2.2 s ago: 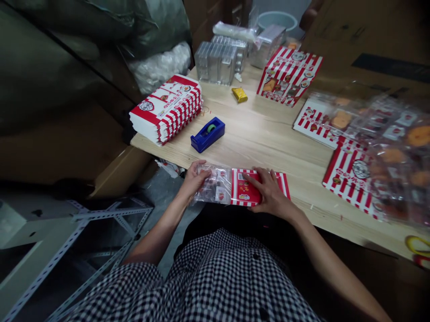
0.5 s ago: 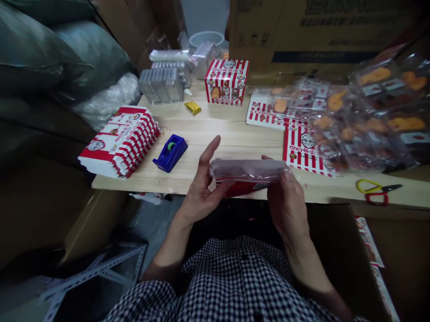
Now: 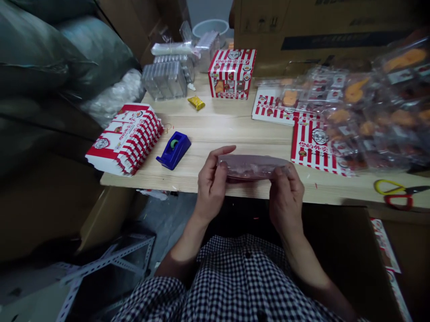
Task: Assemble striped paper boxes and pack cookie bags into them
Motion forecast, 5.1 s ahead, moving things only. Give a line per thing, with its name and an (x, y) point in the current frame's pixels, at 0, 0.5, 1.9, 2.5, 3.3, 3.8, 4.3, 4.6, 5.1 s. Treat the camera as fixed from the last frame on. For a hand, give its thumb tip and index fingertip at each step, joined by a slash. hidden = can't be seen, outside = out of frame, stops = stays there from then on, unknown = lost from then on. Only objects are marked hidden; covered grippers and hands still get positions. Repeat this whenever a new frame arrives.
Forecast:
red and white striped paper box: (253, 170) (249, 165) (244, 164) (233, 227) (233, 232) stops
clear plastic cookie bag: (253, 171) (250, 158) (245, 151) hidden hidden hidden hidden hidden hidden
left hand: (226, 161)/(234, 149) (224, 150)/(228, 141) (228, 148)/(233, 136) (222, 197)/(227, 187) (220, 204)/(226, 199) (222, 202)/(228, 193) (220, 199)/(228, 193) (219, 202)/(227, 197) (223, 198)/(231, 192)
right hand: (279, 168)/(267, 167) (271, 157)/(269, 164) (268, 151)/(264, 139) (246, 195)/(244, 187) (254, 205)/(246, 202) (248, 204)/(243, 198) (247, 202)/(241, 195) (247, 204)/(240, 198) (245, 200)/(239, 196)

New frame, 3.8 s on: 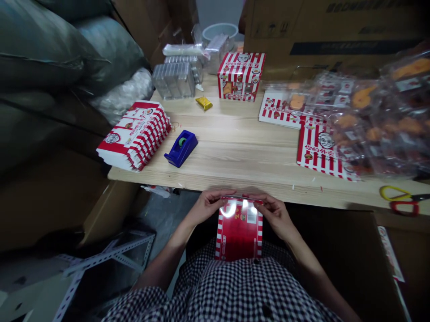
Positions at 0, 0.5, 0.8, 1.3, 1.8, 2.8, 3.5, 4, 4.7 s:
left hand: (229, 200)/(235, 191) (227, 196)/(235, 191) (226, 200)/(234, 195) (231, 196)/(238, 190) (233, 195)/(238, 194) (232, 199)/(232, 198) (234, 208)/(240, 199) (231, 214)/(235, 199) (228, 204)/(235, 199)
right hand: (255, 203)/(250, 197) (254, 201)/(248, 193) (254, 202)/(247, 197) (252, 198)/(246, 194) (251, 197)/(246, 195) (252, 199)/(244, 195) (267, 209)/(256, 202) (260, 212)/(252, 201) (255, 211)/(249, 203)

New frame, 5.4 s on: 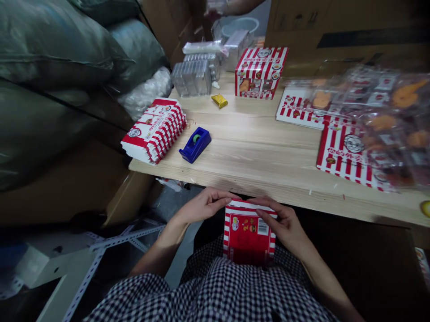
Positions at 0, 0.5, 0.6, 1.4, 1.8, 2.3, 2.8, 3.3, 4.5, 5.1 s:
left hand: (234, 202)/(244, 200) (229, 197)/(241, 193) (229, 198)/(240, 194) (235, 200)/(237, 196) (236, 199)/(243, 192) (241, 199)/(248, 194) (237, 198)/(246, 194) (237, 198)/(241, 196) (244, 204)/(244, 205) (243, 205)/(241, 206)
right hand: (258, 211)/(250, 199) (258, 210)/(250, 201) (258, 210)/(250, 199) (255, 203)/(251, 195) (277, 205)/(268, 188) (274, 203)/(270, 200) (278, 203)/(273, 198) (275, 204)/(267, 199) (274, 209)/(262, 201) (277, 214)/(262, 205)

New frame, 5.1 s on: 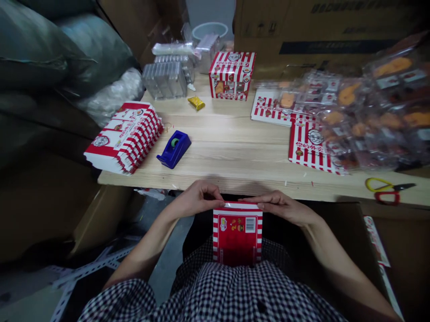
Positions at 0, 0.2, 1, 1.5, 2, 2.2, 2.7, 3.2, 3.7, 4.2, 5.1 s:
left hand: (226, 205)/(225, 206) (227, 204)/(226, 206) (228, 202)/(226, 202) (229, 201)/(229, 203) (223, 210)/(230, 203) (225, 213)/(231, 202) (227, 211)/(231, 202) (222, 209)/(227, 199) (221, 204)/(227, 203) (220, 215)/(227, 203) (217, 215)/(226, 204)
right hand: (258, 208)/(244, 202) (261, 209)/(246, 202) (260, 207)/(246, 201) (258, 205)/(250, 201) (260, 209)/(252, 208) (262, 209)/(254, 207) (261, 208)/(252, 207) (255, 215)/(248, 204) (255, 215)/(247, 205) (254, 215)/(246, 206) (241, 217)/(232, 209)

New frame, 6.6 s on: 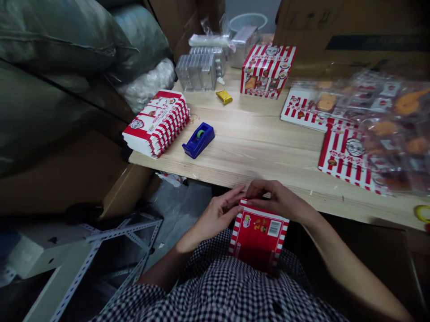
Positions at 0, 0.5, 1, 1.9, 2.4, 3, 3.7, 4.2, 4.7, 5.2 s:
red and white striped paper box: (259, 236) (259, 236) (261, 238) (256, 240) (252, 233) (268, 196) (256, 215) (284, 192) (272, 173) (270, 166)
left hand: (245, 208)/(246, 186) (246, 207)/(242, 183) (248, 210)/(245, 185) (241, 217)/(246, 211) (235, 207)/(239, 201) (192, 142)/(188, 139) (187, 144)/(185, 149) (189, 159)/(190, 159) (256, 176)/(256, 171) (271, 163)/(248, 138)
right hand: (246, 201)/(248, 202) (245, 203)/(253, 207) (246, 205)/(258, 209) (263, 218)/(252, 209) (275, 214)/(267, 209) (293, 194)/(298, 188) (284, 208)/(287, 202) (309, 205)/(318, 204) (276, 182)/(282, 182) (276, 174)/(275, 162)

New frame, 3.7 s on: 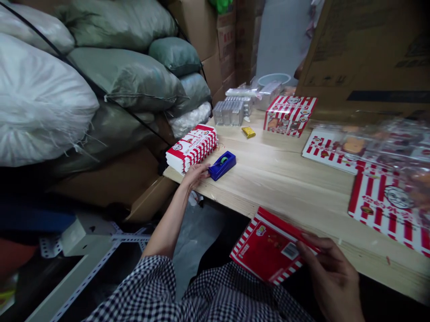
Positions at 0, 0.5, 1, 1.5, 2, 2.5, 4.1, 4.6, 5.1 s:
red and white striped paper box: (270, 248) (295, 222) (285, 203) (284, 196) (283, 194) (305, 220) hidden hidden hidden
red and white striped paper box: (191, 143) (191, 143) (191, 143) (191, 143) (191, 143) (191, 143) (191, 143) (191, 143) (230, 170)
left hand: (214, 166)/(210, 170) (213, 179)/(213, 179) (268, 201)/(270, 197) (284, 193)/(265, 169) (280, 190)/(267, 171) (295, 240)/(310, 228) (262, 185)/(265, 163) (198, 152)/(193, 155) (204, 175)/(214, 177)
right hand: (301, 247)/(306, 241) (321, 241)/(328, 239) (290, 213)/(295, 213) (291, 205)/(288, 193) (294, 205)/(290, 189) (372, 270)/(378, 244) unknown

